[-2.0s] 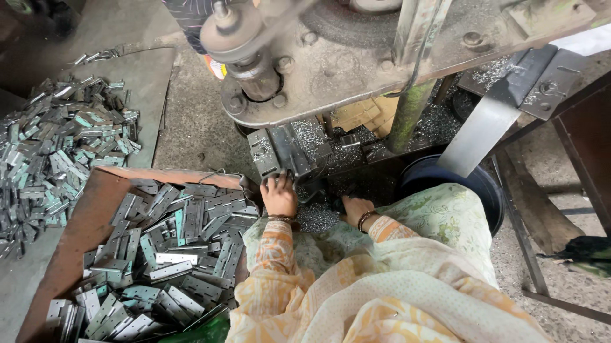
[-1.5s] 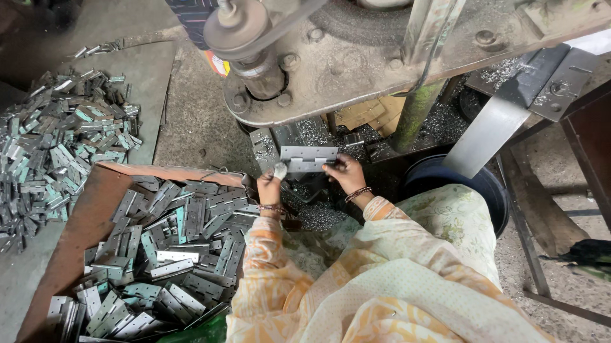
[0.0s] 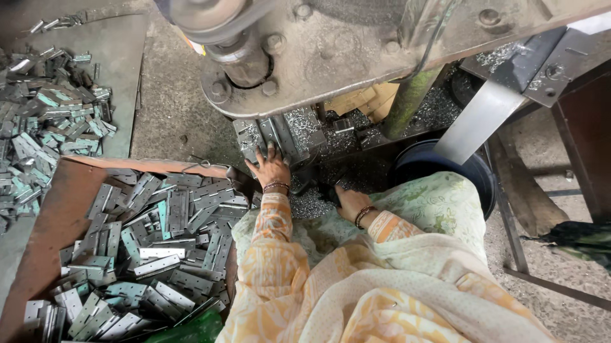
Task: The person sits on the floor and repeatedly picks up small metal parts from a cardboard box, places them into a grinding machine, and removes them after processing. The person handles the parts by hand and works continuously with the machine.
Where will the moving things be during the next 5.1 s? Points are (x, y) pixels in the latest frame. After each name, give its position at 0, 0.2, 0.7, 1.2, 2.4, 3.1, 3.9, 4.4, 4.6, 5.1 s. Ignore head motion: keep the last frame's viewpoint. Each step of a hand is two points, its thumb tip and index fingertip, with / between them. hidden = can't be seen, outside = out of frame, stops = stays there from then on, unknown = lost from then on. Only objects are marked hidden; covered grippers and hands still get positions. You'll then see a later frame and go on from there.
steel hinge: (272, 136) (271, 135) (274, 131) (274, 130) (263, 120) stops
steel hinge: hidden hidden hidden hidden hidden hidden (196, 254) (196, 253) (200, 240) (257, 165)
left hand: (289, 160)/(279, 149) (288, 157)/(278, 147) (290, 161)/(280, 148) (288, 158)/(282, 151) (228, 201)/(220, 191) (216, 255)/(210, 245) (220, 258)/(200, 252) (207, 256)/(189, 252) (196, 244)/(176, 240) (279, 179)/(280, 162)

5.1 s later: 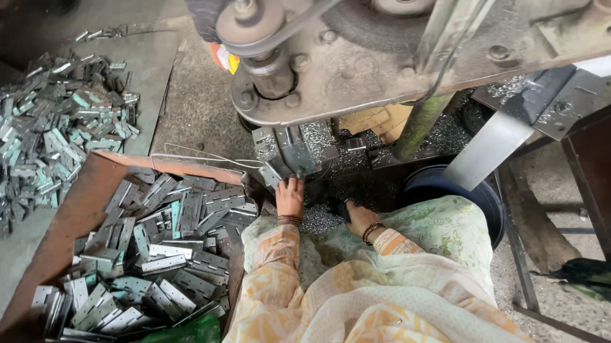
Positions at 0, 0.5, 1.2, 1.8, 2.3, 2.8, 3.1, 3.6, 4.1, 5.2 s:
steel hinge: (277, 172) (298, 162) (293, 159) (290, 152) (289, 149) (288, 144) (287, 146) stops
left hand: (296, 188)/(299, 172) (300, 189)/(305, 174) (313, 186)/(300, 167) (304, 180)/(294, 169) (306, 178)/(295, 174) (300, 178)/(294, 167) (300, 175)/(293, 163) (300, 177)/(292, 165) (300, 167)/(292, 158) (291, 160)/(287, 149)

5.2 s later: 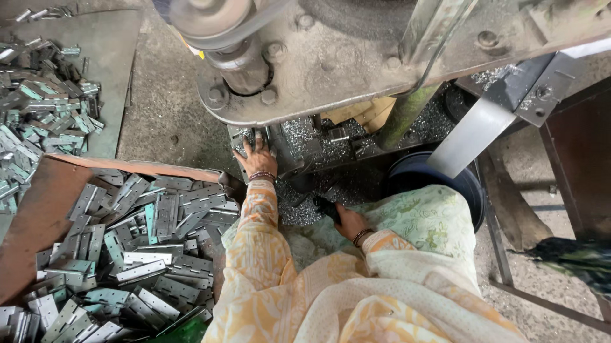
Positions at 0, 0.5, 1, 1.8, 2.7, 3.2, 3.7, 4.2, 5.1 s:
steel hinge: (263, 137) (261, 137) (262, 131) (271, 159) (281, 157) (274, 152) (274, 148) (271, 144) (269, 144)
left hand: (272, 152)/(267, 141) (272, 150)/(266, 138) (272, 148)/(267, 136) (280, 183)/(277, 171) (260, 174)/(252, 160) (289, 180)/(280, 164) (288, 176)/(279, 163) (286, 177)/(279, 164) (278, 172)/(273, 162)
right hand: (337, 222)/(338, 202) (336, 222)/(337, 204) (339, 217)/(339, 202) (332, 218)/(335, 197) (305, 172)/(304, 166) (315, 196)/(308, 178) (340, 221)/(340, 204) (337, 218)/(339, 203) (337, 223)/(338, 208)

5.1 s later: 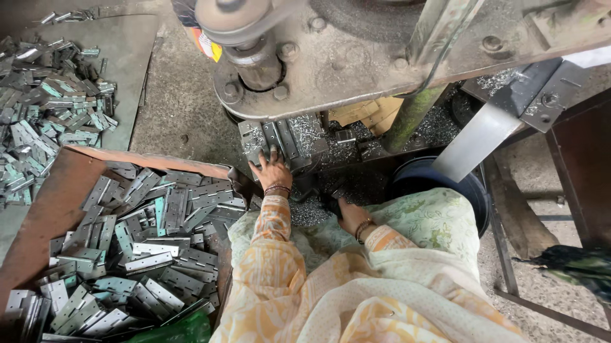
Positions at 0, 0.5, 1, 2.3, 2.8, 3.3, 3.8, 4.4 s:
steel hinge: (277, 138) (275, 132) (279, 134) (277, 129) (274, 130) (275, 120) stops
left hand: (285, 167)/(280, 156) (287, 167)/(281, 153) (290, 161)/(282, 148) (282, 150)/(277, 140) (280, 148)/(277, 144) (264, 166)/(257, 155) (202, 257)/(192, 253) (212, 236)/(194, 239)
right hand: (341, 219)/(342, 205) (340, 213)/(341, 195) (342, 218)/(343, 200) (342, 221)/(343, 202) (340, 220)/(341, 200) (343, 219)/(344, 199) (336, 214)/(339, 191) (333, 219)/(335, 196)

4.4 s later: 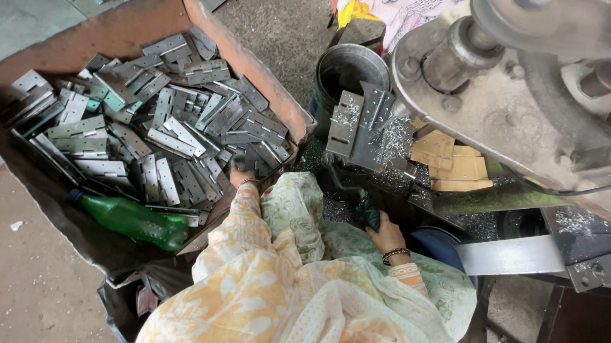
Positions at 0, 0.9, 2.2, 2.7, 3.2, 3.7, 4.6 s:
steel hinge: (239, 157) (219, 142) (369, 136) (372, 134) (371, 129) (369, 132) (374, 130)
left hand: (249, 164)/(233, 155) (222, 164)/(222, 151) (358, 168)/(360, 153) (353, 164)/(360, 152) (361, 152)/(360, 143) (363, 156)/(355, 152) (366, 158)/(365, 144)
right hand: (368, 228)/(382, 211) (371, 228)/(385, 213) (372, 230)/(382, 216) (369, 236)/(380, 220) (370, 235)/(380, 220) (375, 234)/(385, 222) (370, 234)/(380, 224)

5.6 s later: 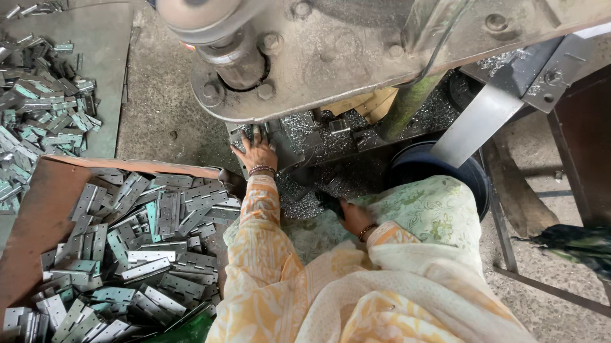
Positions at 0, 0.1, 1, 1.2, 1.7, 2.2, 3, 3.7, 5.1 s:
steel hinge: (264, 132) (264, 135) (273, 150) (271, 152) (293, 155) (281, 156) (273, 141) (269, 136) (265, 132)
left hand: (273, 146)/(266, 133) (273, 146)/(264, 132) (287, 183)/(279, 169) (279, 179)/(275, 166) (269, 171)/(268, 167) (268, 178)/(259, 158) (290, 173)/(279, 161) (282, 159)/(276, 152) (281, 164)/(273, 153)
right hand: (339, 217)/(340, 199) (338, 216)/(338, 197) (336, 211)/(338, 194) (334, 215)/(336, 198) (312, 167)/(316, 155) (302, 176)/(292, 166) (341, 217)/(340, 200) (339, 213)/(340, 198) (332, 211)/(335, 197)

